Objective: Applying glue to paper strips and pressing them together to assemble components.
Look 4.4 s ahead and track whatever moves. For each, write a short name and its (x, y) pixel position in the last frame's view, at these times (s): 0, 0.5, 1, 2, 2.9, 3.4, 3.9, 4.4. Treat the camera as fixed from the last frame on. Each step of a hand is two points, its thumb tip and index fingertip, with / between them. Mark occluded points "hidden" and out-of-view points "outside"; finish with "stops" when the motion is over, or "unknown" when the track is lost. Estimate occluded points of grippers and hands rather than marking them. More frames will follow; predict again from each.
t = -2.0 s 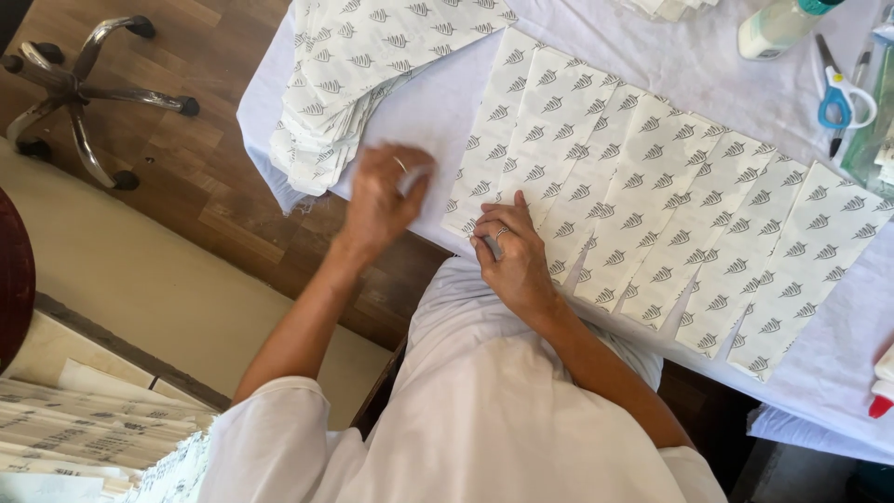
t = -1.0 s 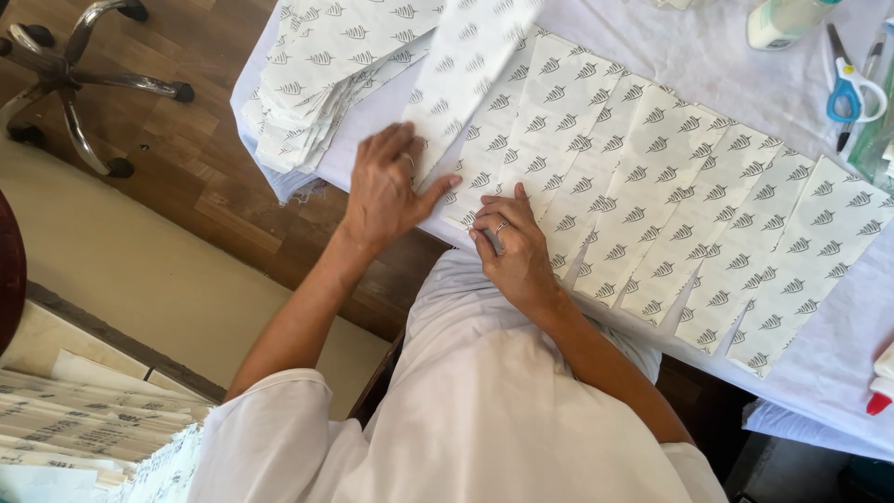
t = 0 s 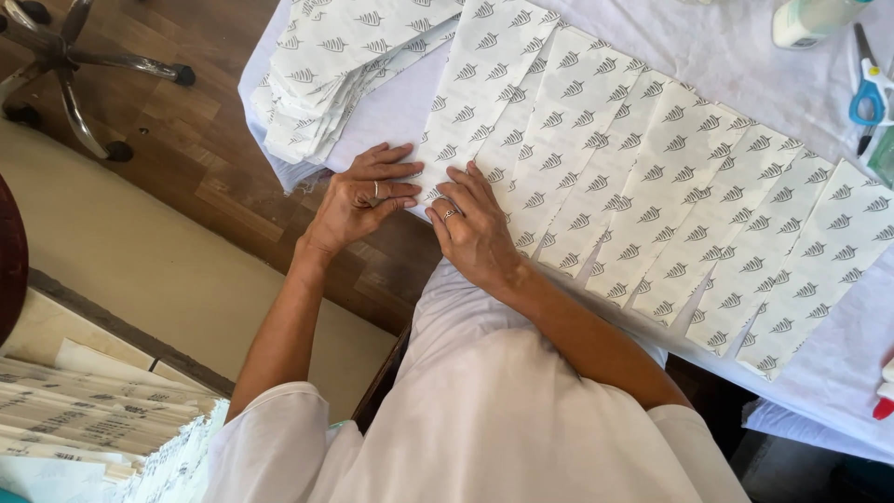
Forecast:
white leaf-printed paper strip: (359, 32) (359, 32) (359, 32) (410, 67) (410, 78) (416, 73) (446, 83) (446, 83)
white glue bottle with red tip: (888, 383) (888, 383) (888, 383) (888, 383) (888, 383) (888, 383) (888, 383) outside
left hand: (423, 201)/(420, 191) (419, 187)/(422, 181) (385, 132)/(392, 133) (386, 143)/(394, 126) (371, 164)/(367, 160) (368, 163)/(372, 158) (413, 184)/(432, 174) (742, 290)/(755, 287)
right hand: (427, 209)/(435, 203) (438, 205)/(442, 202) (438, 205)/(442, 202) (436, 202)/(431, 187) (384, 177)/(392, 177) (388, 178)/(394, 179) (561, 206)/(561, 194) outside

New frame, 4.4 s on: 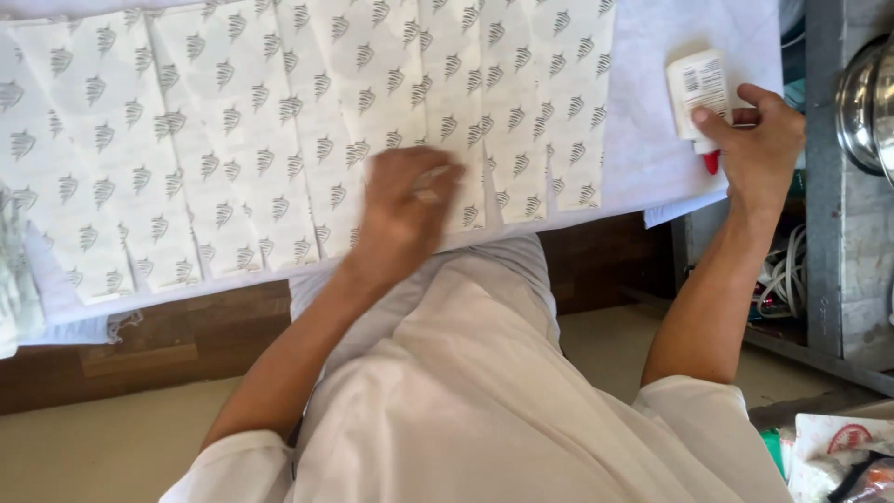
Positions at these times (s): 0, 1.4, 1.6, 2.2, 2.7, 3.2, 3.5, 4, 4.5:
white glue bottle with red tip: (700, 101) (648, 207) (685, 215) (657, 209) (655, 209) (629, 210) (657, 208) (662, 207) (602, 211)
left hand: (450, 178)/(455, 169) (542, 228)/(555, 191) (543, 227)/(553, 194) (543, 226)/(553, 192) (551, 230)/(551, 194) (549, 198)/(557, 190) (542, 194)/(558, 189) (541, 191)/(554, 189) (501, 229)/(505, 208)
right hand: (697, 111)/(742, 89) (629, 214)/(662, 199) (666, 219)/(709, 207) (639, 215)/(675, 205) (639, 213)/(671, 200) (621, 218)/(649, 201) (644, 216)/(679, 200) (647, 211)/(687, 193) (587, 222)/(620, 202)

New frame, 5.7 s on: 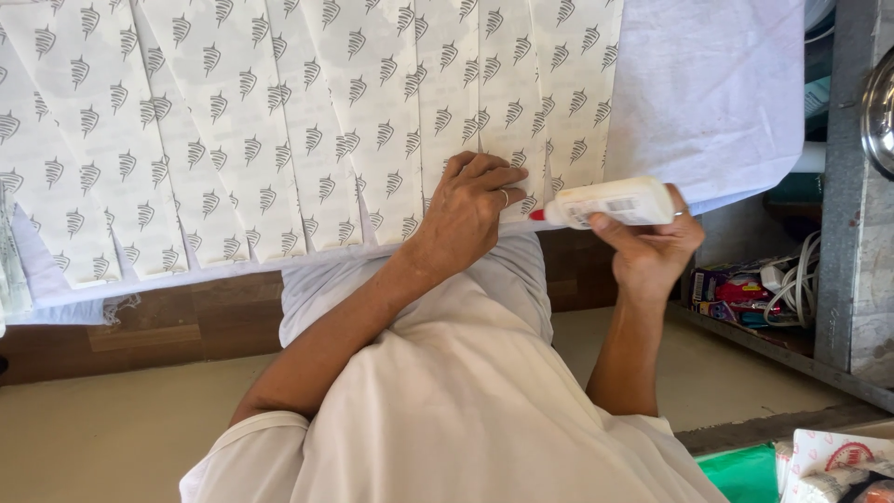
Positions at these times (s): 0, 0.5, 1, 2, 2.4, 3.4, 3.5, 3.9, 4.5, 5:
white glue bottle with red tip: (609, 205) (560, 205) (517, 207) (569, 206) (476, 216) (447, 223) (440, 225) (506, 210) (423, 210) (354, 223)
left hand: (509, 195)/(520, 198) (452, 230)/(455, 215) (446, 244)/(451, 214) (433, 212)/(454, 210) (384, 243)/(380, 227) (376, 234)/(380, 225) (370, 231)/(378, 227) (366, 226)/(381, 223) (321, 247)/(314, 239) (317, 270)/(304, 241)
right hand: (593, 218)/(629, 196) (549, 218)/(577, 196) (501, 225)/(527, 198) (555, 217)/(592, 190) (466, 235)/(491, 209) (435, 241)/(459, 217) (428, 241)/(452, 217) (495, 224)/(522, 192) (416, 231)/(437, 202) (350, 244)/(369, 215)

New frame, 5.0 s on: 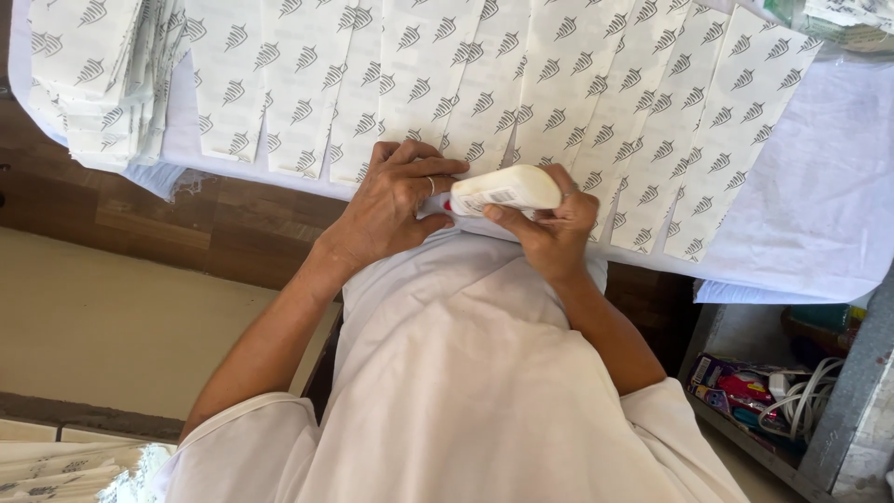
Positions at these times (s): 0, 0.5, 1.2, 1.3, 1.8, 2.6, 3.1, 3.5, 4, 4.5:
white glue bottle with red tip: (504, 191) (534, 201) (512, 192) (508, 191) (540, 187) (477, 181) (453, 177) (478, 183) (496, 183) (416, 161)
left hand: (453, 222)/(459, 190) (455, 202)/(462, 190) (442, 187)/(461, 194) (440, 184)/(459, 193) (387, 169)/(392, 170) (401, 215)/(406, 175) (395, 216)/(404, 176) (399, 198)/(409, 174) (377, 181)/(406, 175) (335, 188)/(335, 169)
right hand: (492, 209)/(522, 189) (519, 214)/(548, 198) (500, 207)/(529, 187) (496, 206)/(523, 186) (529, 200)/(558, 178) (470, 200)/(492, 174) (443, 196)/(468, 171) (469, 199)/(493, 177) (486, 204)/(511, 176) (409, 182)/(431, 154)

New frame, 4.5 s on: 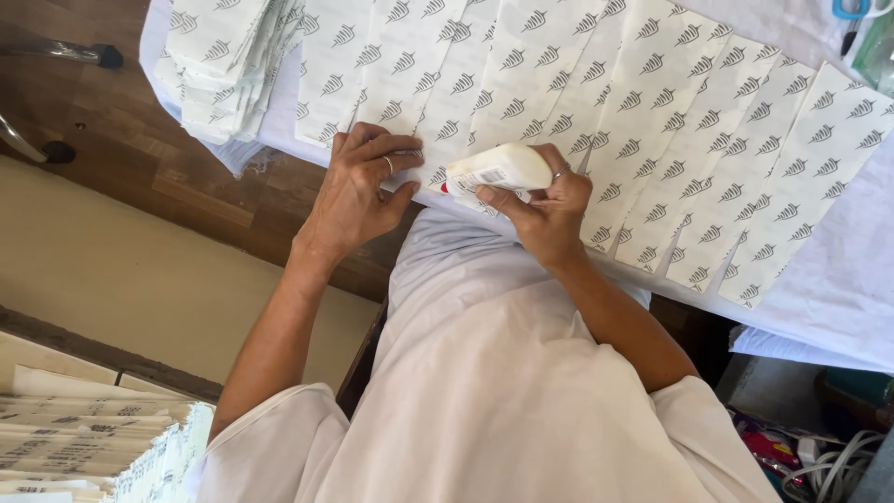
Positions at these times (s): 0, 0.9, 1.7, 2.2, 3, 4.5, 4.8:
white glue bottle with red tip: (496, 172) (483, 166) (474, 161) (435, 142) (439, 144) (377, 112) (337, 103)
left hand: (416, 187)/(421, 169) (420, 181)/(420, 165) (390, 169)/(418, 170) (360, 161)/(361, 151) (361, 167)/(362, 147) (299, 132)/(299, 123) (294, 149)/(297, 125)
right hand: (486, 191)/(511, 167) (475, 188)/(501, 164) (456, 180)/(482, 153) (418, 162)/(443, 136) (425, 164)/(448, 137) (359, 137)/(381, 99) (318, 131)/(333, 91)

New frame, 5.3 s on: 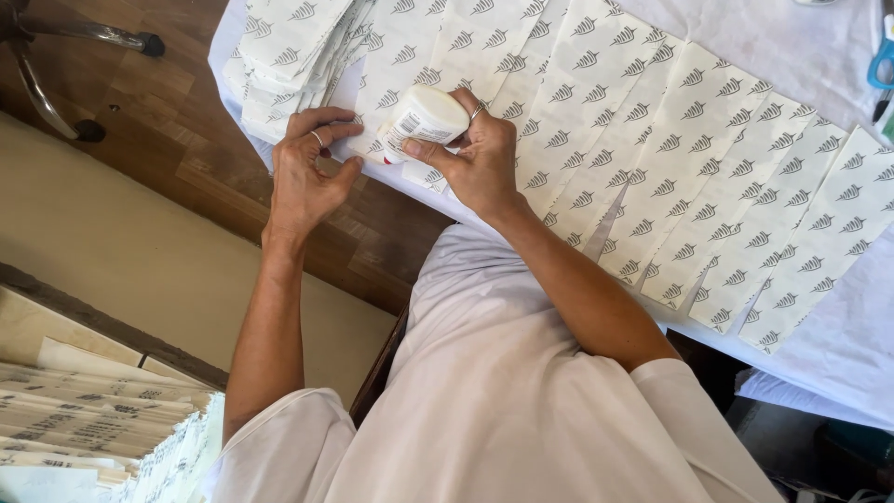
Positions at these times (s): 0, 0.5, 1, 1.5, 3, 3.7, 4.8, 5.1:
white glue bottle with red tip: (423, 122) (414, 113) (411, 121) (409, 119) outside stops
left hand: (354, 161)/(364, 132) (358, 153)/(362, 130) (347, 146)/(360, 130) (331, 145)/(361, 128) (752, 341)/(756, 335) (756, 332)/(754, 329) (762, 336)/(765, 319) (748, 326)/(768, 324)
right hand: (402, 143)/(426, 115) (394, 136)/(416, 103) (391, 145)/(411, 107) (389, 141)/(410, 113) (790, 356)/(804, 351) (796, 345)/(805, 351) (792, 337)/(829, 333) (823, 350)/(831, 337)

